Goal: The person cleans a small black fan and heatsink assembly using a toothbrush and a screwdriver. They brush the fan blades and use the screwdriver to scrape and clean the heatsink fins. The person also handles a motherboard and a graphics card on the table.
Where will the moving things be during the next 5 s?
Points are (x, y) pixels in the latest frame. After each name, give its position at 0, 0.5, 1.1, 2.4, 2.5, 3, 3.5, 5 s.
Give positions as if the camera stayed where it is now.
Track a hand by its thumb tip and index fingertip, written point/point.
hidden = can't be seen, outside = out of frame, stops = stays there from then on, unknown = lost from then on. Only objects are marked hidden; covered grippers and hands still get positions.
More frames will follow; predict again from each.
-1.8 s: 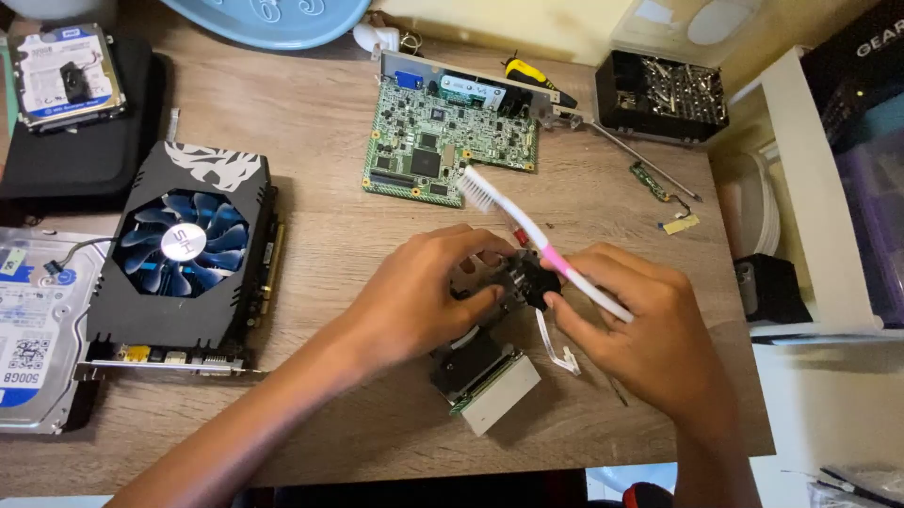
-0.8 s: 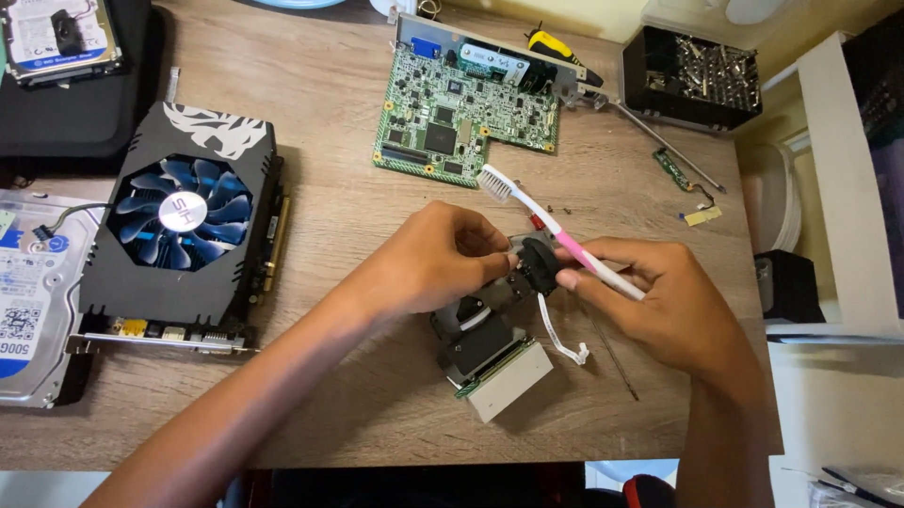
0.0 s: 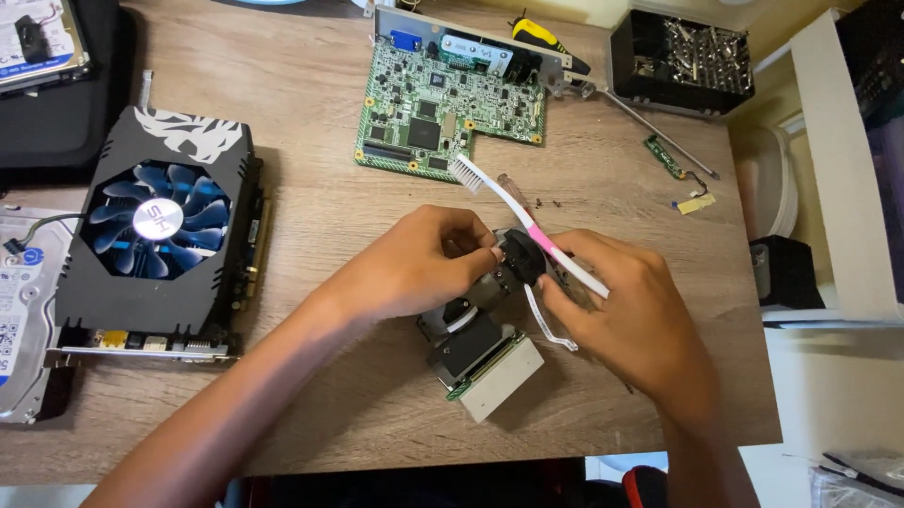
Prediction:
white and pink toothbrush: (535, 233) (534, 233) (585, 324) (605, 323) (579, 297) (593, 332) (640, 259) (608, 205)
left hand: (499, 255)/(493, 274) (519, 268)/(486, 259) (514, 263)/(486, 270) (512, 271)/(480, 276) (511, 273)/(486, 261) (516, 273)/(491, 268) (516, 261)/(494, 267) (512, 261)/(488, 261)
right hand: (545, 281)/(533, 252) (545, 275)/(532, 251) (598, 345)/(589, 331) (621, 347)/(616, 325) (596, 319)/(579, 295) (613, 362)/(597, 326) (646, 282)/(655, 279) (534, 275)/(539, 263)

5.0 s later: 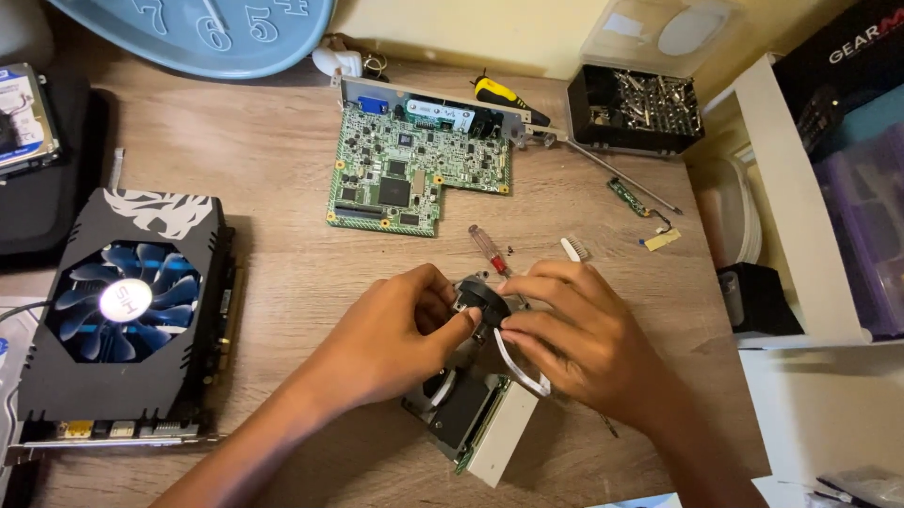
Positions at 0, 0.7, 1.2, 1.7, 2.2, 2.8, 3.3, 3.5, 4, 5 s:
white and pink toothbrush: (576, 255) (576, 255) (576, 255) (576, 255) (576, 255) (576, 255) (576, 255) (576, 255) (594, 301) (634, 349)
long screwdriver with clear and red handle: (528, 308) (528, 308) (528, 308) (528, 308) (528, 308) (528, 308) (528, 308) (528, 308) (528, 308) (766, 255)
right hand: (502, 333)/(506, 321) (499, 327)/(502, 314) (505, 329)/(506, 319) (505, 331)/(510, 321) (500, 322)/(503, 311) (496, 317)/(499, 314) (493, 330)/(501, 313) (496, 325)/(501, 315) (577, 291)/(573, 280) (706, 284)/(726, 255)

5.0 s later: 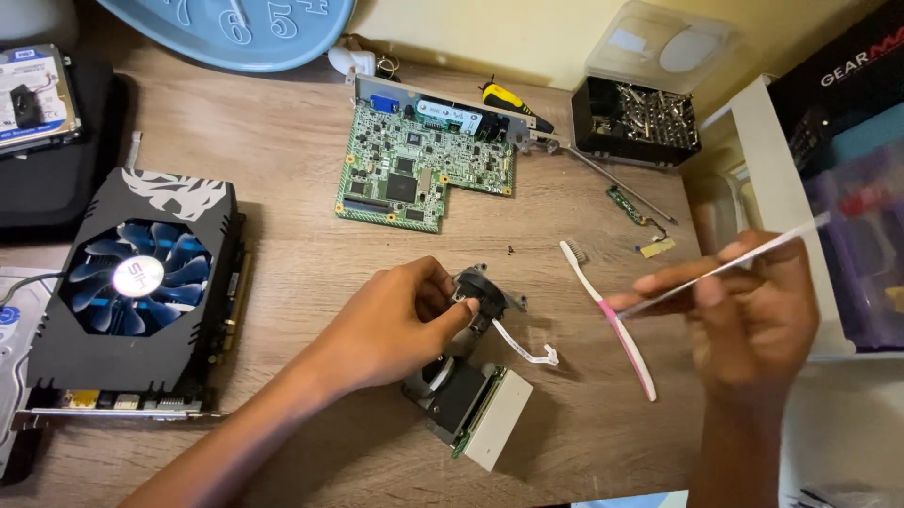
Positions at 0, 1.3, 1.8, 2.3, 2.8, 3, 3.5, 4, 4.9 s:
long screwdriver with clear and red handle: (756, 254) (715, 288) (664, 264) (695, 319) (747, 361) (749, 356) (729, 371) (731, 359) (711, 355)
black fan and heatsink assembly: (468, 368) (469, 370) (466, 371) (475, 377) (483, 402) (480, 404) (485, 407) (486, 404) (491, 421)
left hand: (478, 308)/(454, 315) (478, 307)/(455, 315) (478, 309)/(454, 313) (455, 331)/(504, 237) (535, 340)/(543, 336) (521, 331)/(534, 338) (548, 348)/(544, 335) (524, 336)/(549, 333) (565, 364)/(586, 318)
right hand: (699, 283)/(718, 256) (635, 302)/(663, 291) (549, 288)/(548, 291) (557, 314)/(583, 325) (576, 326)/(627, 374) (794, 439)/(791, 234) (762, 340)/(879, 356) (822, 376)/(814, 307) (754, 342)/(763, 328)

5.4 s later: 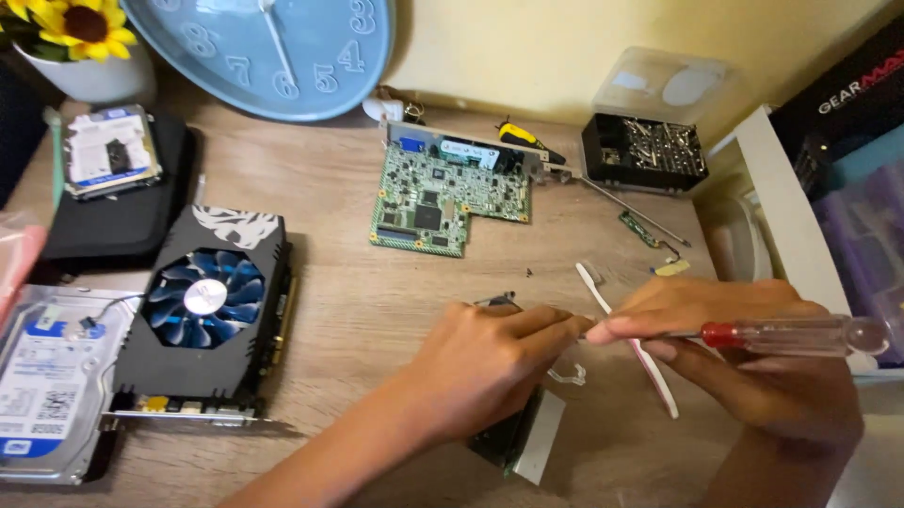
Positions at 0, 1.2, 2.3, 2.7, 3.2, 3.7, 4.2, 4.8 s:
long screwdriver with clear and red handle: (699, 334) (689, 318) (705, 196) (657, 202) (717, 206) (705, 200) (658, 214) (655, 212)
black fan and heatsink assembly: (514, 419) (520, 419) (497, 390) (499, 389) (498, 390) (498, 388) (505, 389) (502, 376)
tiny black screw: hidden hidden (533, 271) (537, 273) (517, 280) (517, 280) (517, 280) (529, 252)
left hand: (532, 358)/(580, 326) (555, 345)/(575, 315) (489, 321)/(489, 300) (489, 322)/(489, 302) (488, 318)/(485, 290) (482, 306)/(489, 275) (502, 330)/(514, 287) (521, 359)/(518, 282)
right hand: (646, 346)/(604, 331) (600, 334)/(608, 322) (655, 217)/(661, 216) (611, 223)/(615, 222) (655, 216)/(660, 215) (650, 212)/(660, 212) (609, 230)/(613, 227) (611, 227)/(610, 224)

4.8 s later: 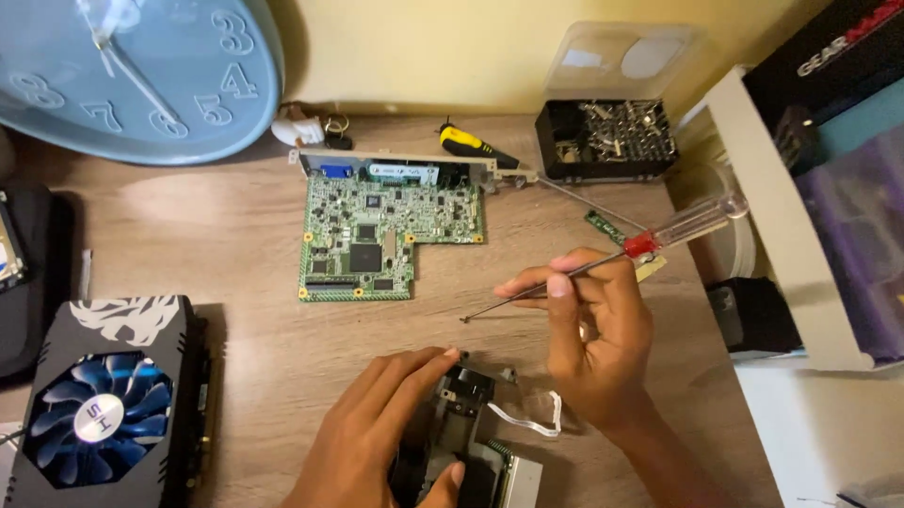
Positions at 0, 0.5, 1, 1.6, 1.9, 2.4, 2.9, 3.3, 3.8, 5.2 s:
long screwdriver with clear and red handle: (607, 260) (648, 267) (639, 292) (629, 294) (615, 295) (622, 315) (636, 321) (661, 370) (637, 395) (644, 467)
black fan and heatsink assembly: (463, 437) (461, 457) (461, 457) (461, 457) (461, 457) (461, 457) (461, 457) (461, 457) (462, 459) (459, 468)
tiny black screw: (465, 320) (436, 345) (416, 367) (413, 369) (411, 374) (409, 379) (416, 380) (431, 435) (418, 441) hidden
left hand: (468, 456)/(460, 351) (403, 370)/(408, 338) (417, 374)/(428, 339) (417, 373)/(413, 333) (417, 376)/(412, 340) (410, 387)/(403, 337) (421, 388)/(410, 333) (415, 393)/(431, 362) (416, 396)/(442, 362) (423, 421)/(454, 409)
right hand: (558, 282)/(557, 275) (591, 283)/(589, 273) (590, 308)/(588, 291) (587, 307)/(586, 293) (566, 313)/(568, 300) (551, 335)/(554, 324) (565, 340)/(569, 331) (639, 369)/(645, 350) (600, 399)/(607, 378) (515, 409)/(562, 448)

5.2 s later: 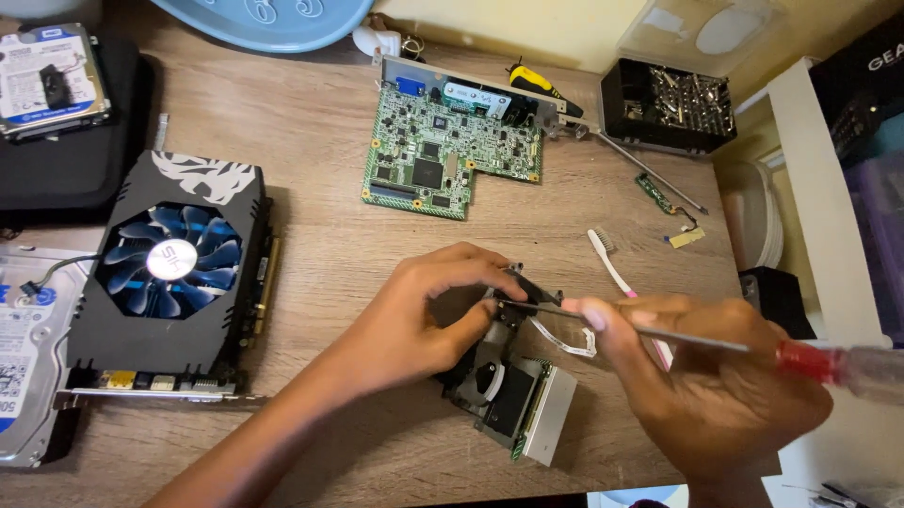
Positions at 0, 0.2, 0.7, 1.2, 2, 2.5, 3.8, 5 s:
long screwdriver with clear and red handle: (723, 344) (729, 320) (743, 314) (745, 331) (716, 308) (720, 261) (723, 298) (711, 289)
black fan and heatsink assembly: (507, 367) (505, 370) (502, 373) (508, 376) (509, 387) (510, 372) stops
left hand: (490, 309)/(526, 298) (522, 320)/(521, 311) (502, 320)/(523, 313) (522, 330)/(537, 318) (546, 322)/(567, 315) (531, 398)/(465, 324) (525, 392)/(458, 362) (522, 394)/(455, 360)
right hand: (595, 294)/(639, 329) (590, 288)/(623, 315) (877, 329)/(834, 212) (794, 362)/(796, 265) (838, 377)/(768, 219) (814, 254)/(825, 163) (830, 254)/(688, 251) outside/(823, 259)

